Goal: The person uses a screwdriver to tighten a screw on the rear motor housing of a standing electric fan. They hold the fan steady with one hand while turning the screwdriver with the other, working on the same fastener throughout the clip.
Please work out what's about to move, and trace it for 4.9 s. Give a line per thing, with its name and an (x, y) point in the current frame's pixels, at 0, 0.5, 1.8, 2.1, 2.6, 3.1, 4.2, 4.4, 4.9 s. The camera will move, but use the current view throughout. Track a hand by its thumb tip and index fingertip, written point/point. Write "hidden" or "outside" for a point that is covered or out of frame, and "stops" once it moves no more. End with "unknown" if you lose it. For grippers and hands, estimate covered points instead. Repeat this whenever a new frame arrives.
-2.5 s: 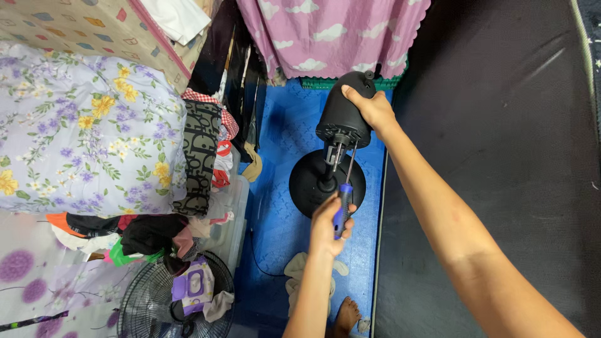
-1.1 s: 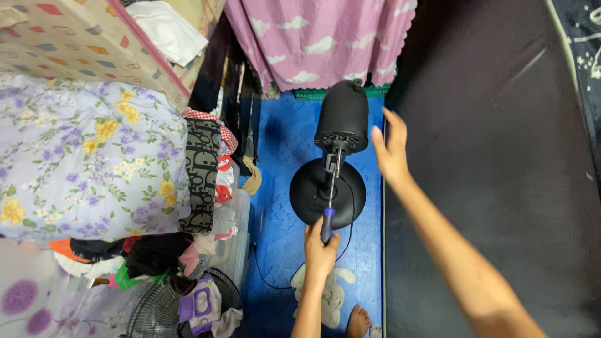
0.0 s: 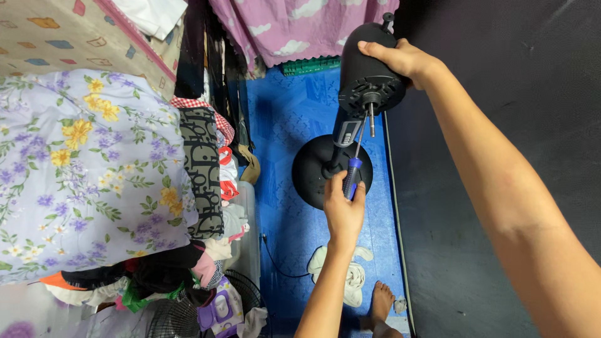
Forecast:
blue and black screwdriver: (354, 165) (354, 164) (355, 158) (355, 156) (354, 159) (354, 157) (355, 154) (356, 153) (366, 156)
left hand: (361, 183)/(347, 173) (360, 182)/(347, 172) (361, 174)/(349, 162) (360, 174)/(348, 164) (358, 175)/(345, 168) (361, 181)/(344, 170) (362, 178)/(345, 168) (362, 176)/(346, 169) (358, 171)/(369, 173)
right hand: (363, 47)/(396, 47) (368, 47)/(402, 43) (373, 42)/(406, 41) (374, 42)/(406, 43) (370, 47)/(403, 44) (375, 40)/(400, 41) (380, 41)/(389, 53) (380, 39)/(388, 51) (374, 46)/(408, 43)

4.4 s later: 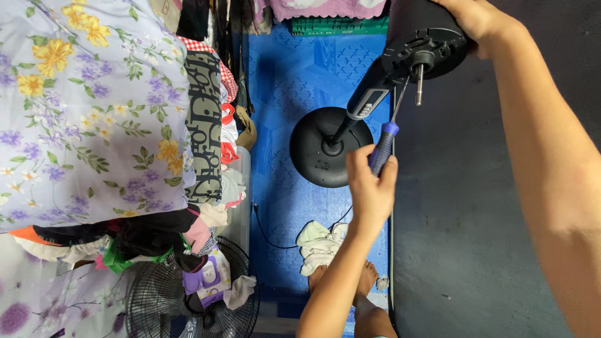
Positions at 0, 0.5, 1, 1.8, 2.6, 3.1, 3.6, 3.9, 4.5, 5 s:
blue and black screwdriver: (389, 131) (395, 136) (384, 143) (388, 147) (388, 143) (392, 138) stops
left hand: (393, 158)/(374, 148) (384, 152)/(394, 156) (382, 175)/(364, 167) (383, 177)/(368, 168) (390, 169)/(376, 166) (392, 163)/(378, 158) (395, 167)/(377, 157) (391, 165)/(379, 160) (389, 164)/(375, 158) (369, 159)/(391, 166)
right hand: outside/(435, 15) (431, 2)/(463, 7) (425, 4)/(451, 11) (427, 6)/(456, 17) outside/(457, 5) outside/(458, 6) outside/(457, 7) outside (440, 1)/outside (432, 3)/(460, 12)

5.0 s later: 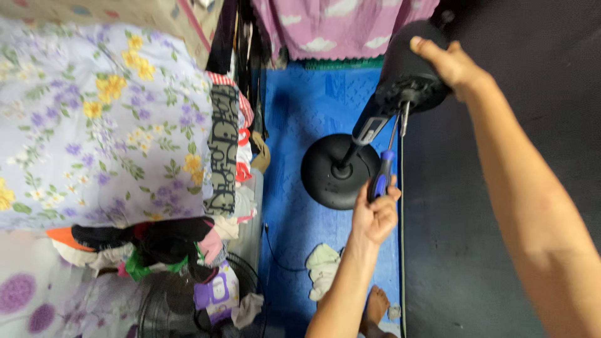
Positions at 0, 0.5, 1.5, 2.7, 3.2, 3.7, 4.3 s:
left hand: (366, 176)/(387, 183) (393, 189)/(373, 180) (388, 181)/(373, 168) (365, 175)/(372, 180) (385, 179)/(366, 167) (403, 187)/(376, 170) (390, 183)/(375, 176)
right hand: (415, 45)/(444, 51) (412, 47)/(438, 56) (415, 47)/(438, 59) (417, 50)/(442, 61) (418, 48)/(445, 60) (419, 49)/(447, 59) (466, 29)/(456, 59)

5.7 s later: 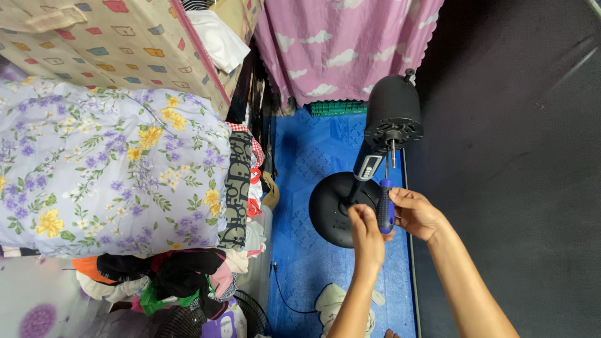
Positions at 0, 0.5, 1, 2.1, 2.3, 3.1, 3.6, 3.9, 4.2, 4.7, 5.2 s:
left hand: (369, 208)/(372, 208) (363, 208)/(374, 208) (372, 211)/(375, 211) (383, 209)/(365, 204) (398, 213)/(371, 203) (379, 208)/(373, 207) (372, 205)/(374, 202) (385, 208)/(376, 205) (379, 203)/(371, 198) (385, 211)/(369, 201) (384, 211)/(367, 201)
right hand: (392, 193)/(388, 199) (391, 194)/(377, 191) (394, 194)/(381, 195) (384, 196)/(376, 190) (386, 187)/(371, 192) (391, 193)/(372, 193) (389, 195)/(372, 194) (384, 196)/(374, 193) (386, 192)/(369, 192) (382, 189)/(373, 194) (382, 191)/(369, 193)

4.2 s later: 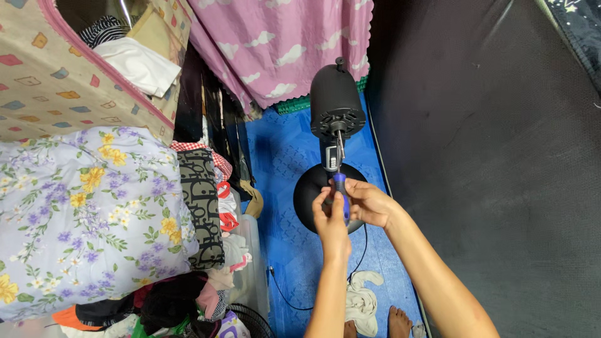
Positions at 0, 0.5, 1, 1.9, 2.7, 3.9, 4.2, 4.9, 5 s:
left hand: (340, 194)/(335, 191) (348, 201)/(332, 194) (346, 201)/(329, 194) (327, 201)/(339, 204) (347, 212)/(336, 207) (341, 213)/(329, 205) (342, 212)/(330, 205) (340, 202)/(334, 198) (336, 201)/(336, 199)
right hand: (346, 181)/(332, 185) (344, 179)/(337, 186) (343, 181)/(332, 185) (340, 186)/(333, 187) (336, 192)/(339, 184) (339, 194)/(334, 192) (341, 192)/(338, 192) (350, 182)/(344, 188) (352, 185)/(342, 190)

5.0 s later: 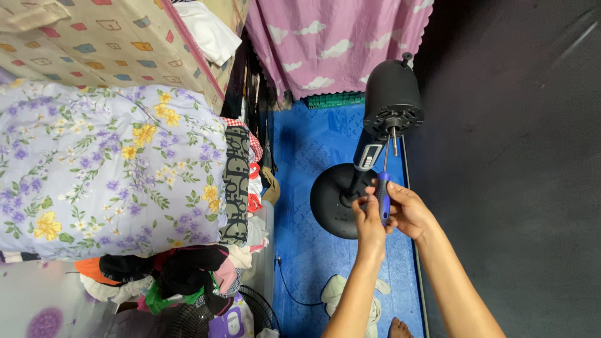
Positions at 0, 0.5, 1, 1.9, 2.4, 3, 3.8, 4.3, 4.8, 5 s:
left hand: (376, 196)/(373, 195) (376, 201)/(369, 199) (384, 206)/(364, 196) (386, 201)/(378, 196) (389, 203)/(378, 195) (377, 192)/(366, 189) (389, 199)/(372, 190) (379, 195)/(374, 192) (392, 206)/(375, 196) (388, 209)/(377, 195)

